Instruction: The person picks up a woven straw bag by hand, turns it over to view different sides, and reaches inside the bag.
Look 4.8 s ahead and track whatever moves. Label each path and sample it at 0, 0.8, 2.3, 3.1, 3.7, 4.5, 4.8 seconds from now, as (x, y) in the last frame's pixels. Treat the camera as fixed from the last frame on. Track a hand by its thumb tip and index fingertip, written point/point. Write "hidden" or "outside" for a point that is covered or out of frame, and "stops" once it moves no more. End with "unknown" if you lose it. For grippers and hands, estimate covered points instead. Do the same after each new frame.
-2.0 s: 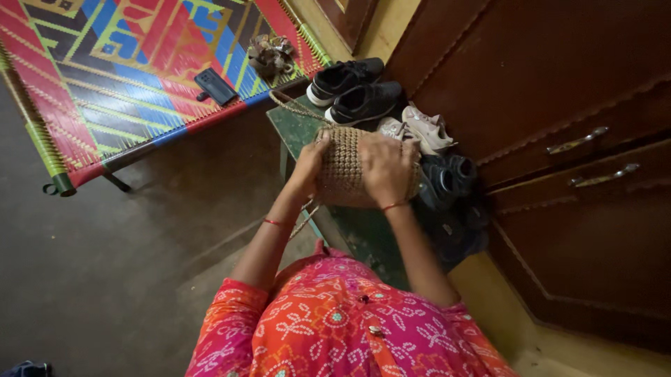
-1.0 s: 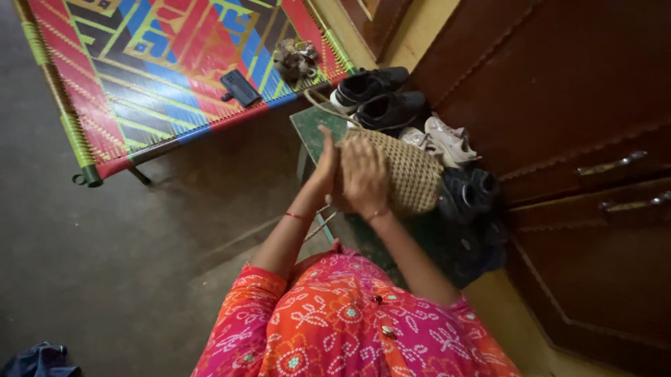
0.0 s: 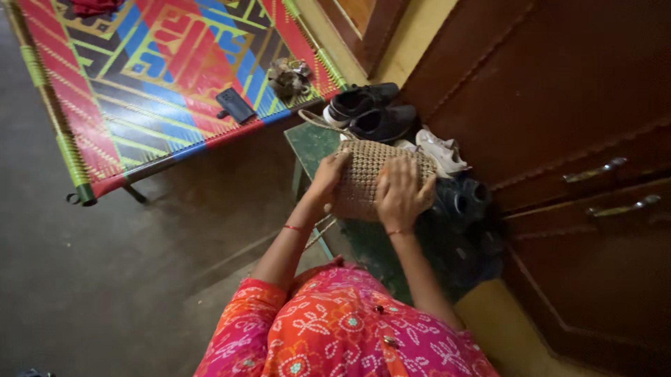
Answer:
woven straw bag: (372, 180) (374, 186) (383, 189) (377, 189) (375, 191) (371, 187) (367, 190)
small orange scrubber: (385, 171) (402, 173) hidden hidden (373, 175) (373, 163) (371, 164)
left hand: (347, 151)/(354, 157) (352, 150)/(356, 156) (363, 154)/(362, 153) (360, 147)/(363, 152) (365, 176)/(366, 155) (368, 182)/(363, 162) (364, 170)/(352, 166)
right hand: (386, 177)/(393, 158) (406, 179)/(414, 163) (376, 172)/(379, 153) (362, 186)/(382, 158) (370, 189)/(378, 168) (388, 162)/(384, 152) (376, 165)/(370, 157)

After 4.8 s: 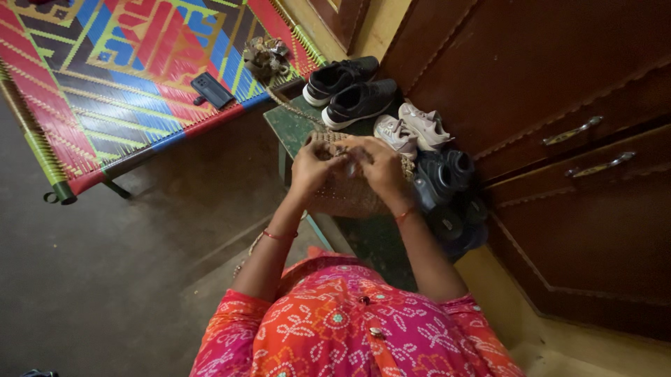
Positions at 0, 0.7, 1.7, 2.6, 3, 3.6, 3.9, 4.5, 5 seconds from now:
small orange scrubber: (350, 151) (349, 156) (347, 145) hidden hidden hidden hidden (392, 145) (390, 142)
left hand: (344, 157)/(333, 153) (339, 148)/(337, 150) (339, 149)/(329, 128) (323, 147)/(333, 146) (323, 133)/(333, 141) (329, 121)/(344, 128) (342, 118)/(356, 128) (316, 190)/(306, 203) (357, 204)/(336, 192)
right hand: (356, 151)/(350, 143) (359, 166)/(355, 143) (357, 156)/(354, 141) (355, 169)/(348, 156) (355, 175)/(345, 153) (345, 187)/(341, 168) (335, 182)/(342, 161) (390, 147)/(389, 145) (385, 144)/(386, 138)

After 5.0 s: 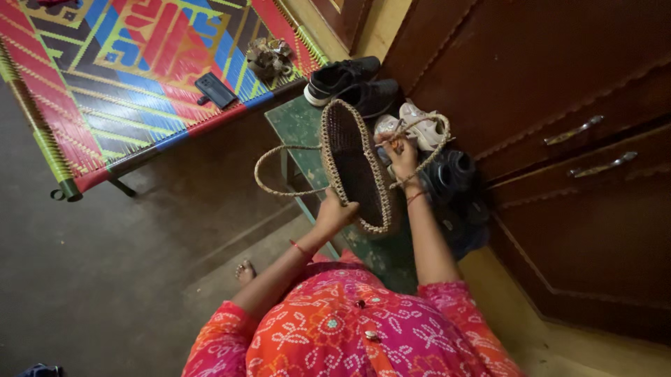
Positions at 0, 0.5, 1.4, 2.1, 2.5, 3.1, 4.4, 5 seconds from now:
woven straw bag: (354, 170) (362, 163) (360, 164) (375, 172) (363, 164) (357, 166) stops
small orange scrubber: (388, 140) (361, 145) (293, 158) hidden hidden (293, 157) (304, 164) (341, 154)
left hand: (355, 203)/(335, 192) (326, 174)/(315, 164) (298, 163)/(303, 167) (303, 178)/(309, 184) (289, 172)/(297, 178) (284, 165)/(286, 169) (288, 170)/(294, 149) (331, 155)/(341, 144)
right hand: (383, 143)/(384, 137) (439, 156)/(444, 149) (299, 159)/(286, 154) (320, 151)/(329, 158) (319, 152)/(323, 150) (296, 158)/(296, 154) (304, 167)/(297, 158) (351, 181)/(342, 173)

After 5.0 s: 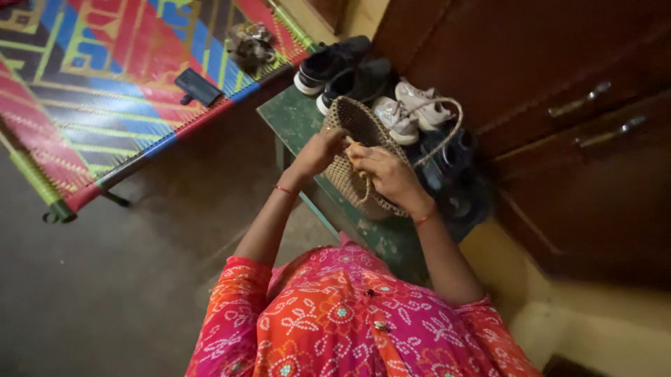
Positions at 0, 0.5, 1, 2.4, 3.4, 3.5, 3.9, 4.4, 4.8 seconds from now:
woven straw bag: (367, 157) (381, 165) (385, 170) (366, 167) (376, 169) (373, 165) (367, 165) (368, 164) (362, 162)
small orange scrubber: (354, 147) (370, 153) (374, 193) hidden (342, 175) (345, 181) (348, 187) (342, 171) (341, 170)
left hand: (339, 146)/(348, 135) (350, 153)/(357, 140) (346, 142)/(351, 125) (329, 180)/(332, 175) (331, 174)/(335, 165) (327, 168)/(331, 159) (324, 164)/(325, 149) (332, 164)/(335, 148) (328, 163)/(327, 155)
right hand: (367, 173)/(357, 166) (362, 156)/(376, 141) (370, 200)/(376, 190) (352, 191)/(352, 189) (348, 184)/(343, 167) (354, 189)/(346, 171) (356, 188)/(345, 186) (339, 176)/(339, 165) (372, 183)/(362, 173)

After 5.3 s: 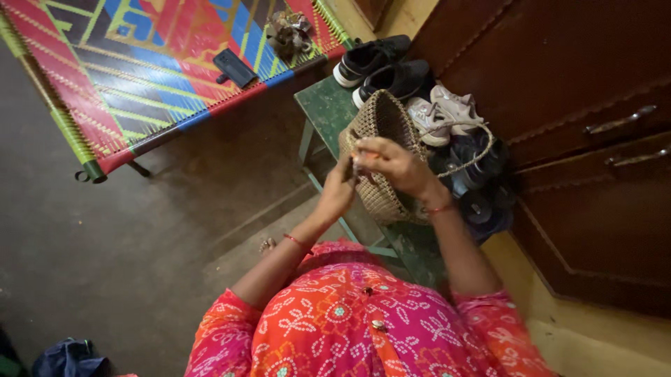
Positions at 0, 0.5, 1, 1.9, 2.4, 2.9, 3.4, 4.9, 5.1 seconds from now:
woven straw bag: (386, 157) (375, 164) (379, 165) (392, 170) (396, 174) (382, 166) (375, 164) (383, 155) (383, 155)
left hand: (358, 169)/(357, 152) (354, 181)/(349, 166) (332, 166)/(328, 157) (342, 165)/(327, 137) (410, 153)/(410, 148) (411, 136)/(402, 118) (395, 130)/(389, 111) (434, 77)/(433, 73) (451, 100)/(446, 100)
right hand: (370, 167)/(355, 159) (362, 138)/(341, 127) (346, 149)/(332, 143) (421, 148)/(437, 135) (433, 150)/(424, 142) (411, 129)/(413, 126) (409, 129)/(409, 128) (430, 155)/(435, 148) (465, 127)/(463, 116)

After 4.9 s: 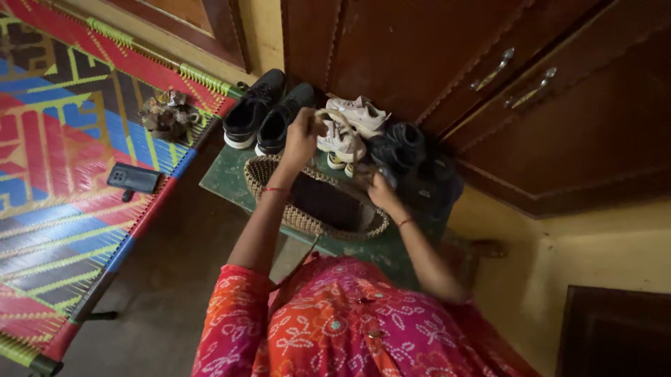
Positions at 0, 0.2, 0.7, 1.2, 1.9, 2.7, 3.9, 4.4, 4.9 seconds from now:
small orange scrubber: hidden hidden (347, 150) (343, 141) (343, 184) (342, 182) (343, 136) (339, 132) (343, 146)
left hand: (319, 117)/(317, 112) (343, 130)/(339, 132) (335, 137)/(331, 130) (334, 138)/(329, 129) (322, 128)/(319, 125) (324, 129)/(322, 123) (336, 130)/(328, 118) (330, 146)/(341, 113) (329, 128)/(334, 114)
right hand: (359, 173)/(359, 165) (371, 140)/(365, 130) (377, 130)/(342, 135) (335, 147)/(336, 137) (341, 188)/(342, 182) (340, 182)/(334, 182) (349, 130)/(346, 125) (333, 138)/(345, 115) (340, 147)/(337, 145)

